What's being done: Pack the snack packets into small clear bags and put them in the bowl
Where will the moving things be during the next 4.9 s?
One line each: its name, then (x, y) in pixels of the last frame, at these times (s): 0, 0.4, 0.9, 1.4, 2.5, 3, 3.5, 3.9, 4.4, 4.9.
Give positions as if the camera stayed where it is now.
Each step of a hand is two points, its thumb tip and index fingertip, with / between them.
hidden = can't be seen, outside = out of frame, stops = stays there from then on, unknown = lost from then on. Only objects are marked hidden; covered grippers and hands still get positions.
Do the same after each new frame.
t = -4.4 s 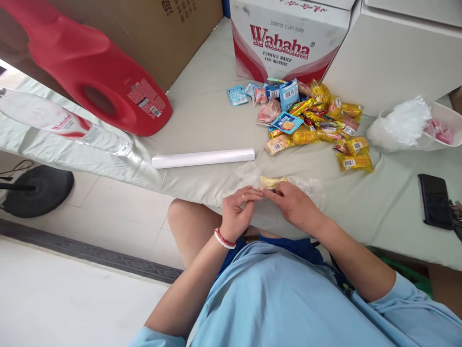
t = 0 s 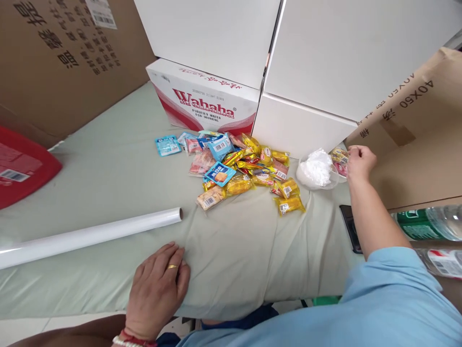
small clear plastic bag: hidden hidden hidden hidden (220, 258) (196, 272) (197, 268) (206, 278) (199, 269) (193, 272)
bunch of folded clear bags: hidden (318, 165) (333, 168) (329, 169) (255, 243) hidden hidden hidden hidden hidden
left hand: (182, 261)/(185, 251) (182, 262)/(185, 252) (181, 264)/(185, 252) (181, 264)/(186, 251) (216, 270)/(212, 278) (188, 280)/(187, 287) (190, 284)/(189, 283) (193, 288)/(197, 285) (177, 289)/(177, 286) (204, 290)/(202, 287)
right hand: (349, 148)/(342, 146) (319, 174)/(317, 172) (343, 170)/(339, 169) (334, 164)/(335, 165) (255, 244)/(254, 241) unknown

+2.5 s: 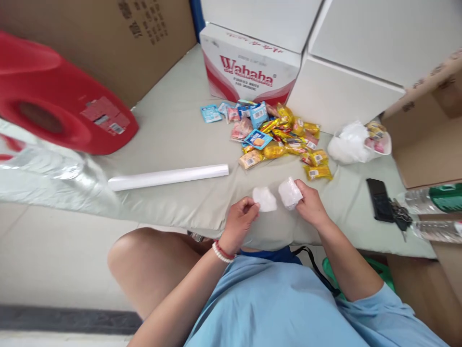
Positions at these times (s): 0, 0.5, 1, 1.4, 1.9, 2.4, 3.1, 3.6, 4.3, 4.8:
small clear plastic bag: (264, 199) (245, 207) (247, 203) (254, 210) (250, 203) (246, 204) (259, 202) (255, 209) (250, 215) (250, 204)
left hand: (262, 205)/(257, 212) (240, 211)/(238, 217) (244, 211)/(240, 213) (246, 213)/(246, 216) (236, 212)/(233, 213) (257, 213)/(251, 215) (250, 221)/(245, 222) (236, 214)/(239, 220) (244, 210)/(245, 218) (211, 212)/(212, 219)

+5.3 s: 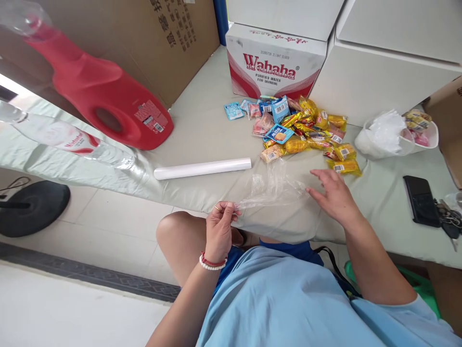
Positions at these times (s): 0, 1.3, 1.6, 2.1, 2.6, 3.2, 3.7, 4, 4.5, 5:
small clear plastic bag: (273, 190) (280, 189) (285, 190) (285, 187) (286, 190) (290, 194) (311, 201) (329, 203) (321, 193) (328, 193)
left hand: (234, 202)/(234, 209) (248, 187)/(243, 170) (256, 198)/(265, 196) (256, 206)/(253, 185) (265, 221)/(260, 199) (257, 208)/(257, 209) (277, 200)/(278, 203) (315, 189)/(301, 176) (275, 165)/(272, 162) (301, 183)/(310, 177)
right hand: (305, 189)/(303, 175) (314, 204)/(312, 207) (314, 205)/(312, 206) (314, 201)/(312, 203) (316, 177)/(312, 167) (322, 219)/(307, 210) (311, 213)/(308, 196) (312, 222)/(308, 204) (297, 225)/(292, 203) (282, 221)/(279, 209)

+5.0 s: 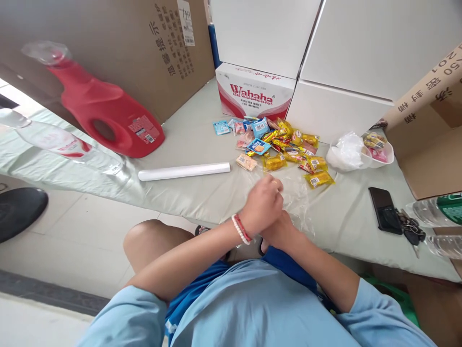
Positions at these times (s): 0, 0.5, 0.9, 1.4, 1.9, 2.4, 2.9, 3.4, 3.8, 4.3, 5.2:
small clear plastic bag: (290, 198) (277, 207) (267, 205) (270, 206) stops
pale pink snack packet: (245, 140) (245, 140) (245, 140) (245, 140) (245, 140) (246, 138) (262, 194) (268, 195) stops
bright pink snack packet: (239, 128) (239, 128) (239, 128) (239, 128) (239, 128) (239, 128) (239, 128) (239, 128) (239, 128) (236, 123) (264, 194)
blue cracker packet: (258, 147) (258, 147) (258, 147) (258, 147) (268, 144) (268, 154) stops
left hand: (270, 189)/(278, 185) (258, 202)/(257, 194) (259, 206)/(254, 185) (254, 207)/(248, 186) stops
right hand: (257, 228)/(256, 217) (252, 269)/(244, 254) (271, 196)/(275, 184) (264, 158)/(263, 150) (260, 157)/(263, 157) (251, 132)/(254, 133) (271, 200)/(265, 194) (267, 198)/(263, 191) (251, 139)/(245, 127) (240, 130)/(238, 125) (264, 202)/(262, 183)

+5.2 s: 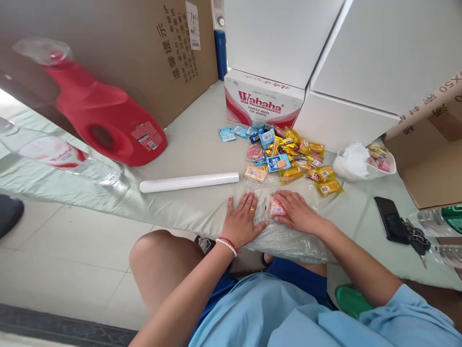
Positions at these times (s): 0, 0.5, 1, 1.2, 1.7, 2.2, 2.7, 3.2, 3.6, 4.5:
small clear plastic bag: (287, 224) (287, 224) (287, 224) (287, 224) (287, 224) (282, 219) (282, 207) (280, 202) (275, 201) (286, 204)
bright pink snack packet: (277, 206) (282, 204) (277, 203) (276, 205) (286, 208) (286, 208) (286, 208) (288, 205) (281, 205) (289, 204)
right hand: (277, 214)/(274, 194) (281, 212)/(273, 198) (277, 213)/(272, 195) (277, 216)/(271, 198) (305, 245)/(300, 225) (317, 239)/(314, 241) (312, 207)/(311, 210) (302, 199)/(295, 197) (284, 199)/(279, 200) (283, 189)/(282, 191)

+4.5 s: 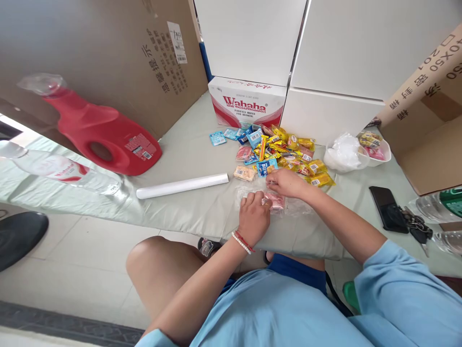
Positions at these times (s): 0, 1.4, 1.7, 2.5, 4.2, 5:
small clear plastic bag: (274, 200) (291, 204) (285, 205) (268, 201) hidden (372, 145)
pale pink snack packet: (275, 203) hidden (271, 203) (267, 203) hidden (372, 146)
bright pink snack packet: (275, 200) (275, 200) (271, 199) (267, 200) hidden (372, 145)
left hand: (269, 206)/(270, 206) (279, 205)/(277, 201) (277, 214)/(277, 199) (261, 213)/(267, 204) (245, 213)/(248, 208) (245, 213)/(248, 209)
right hand: (269, 185)/(270, 188) (277, 222)/(268, 224) (300, 198)/(300, 194) (273, 197)/(270, 199) unknown

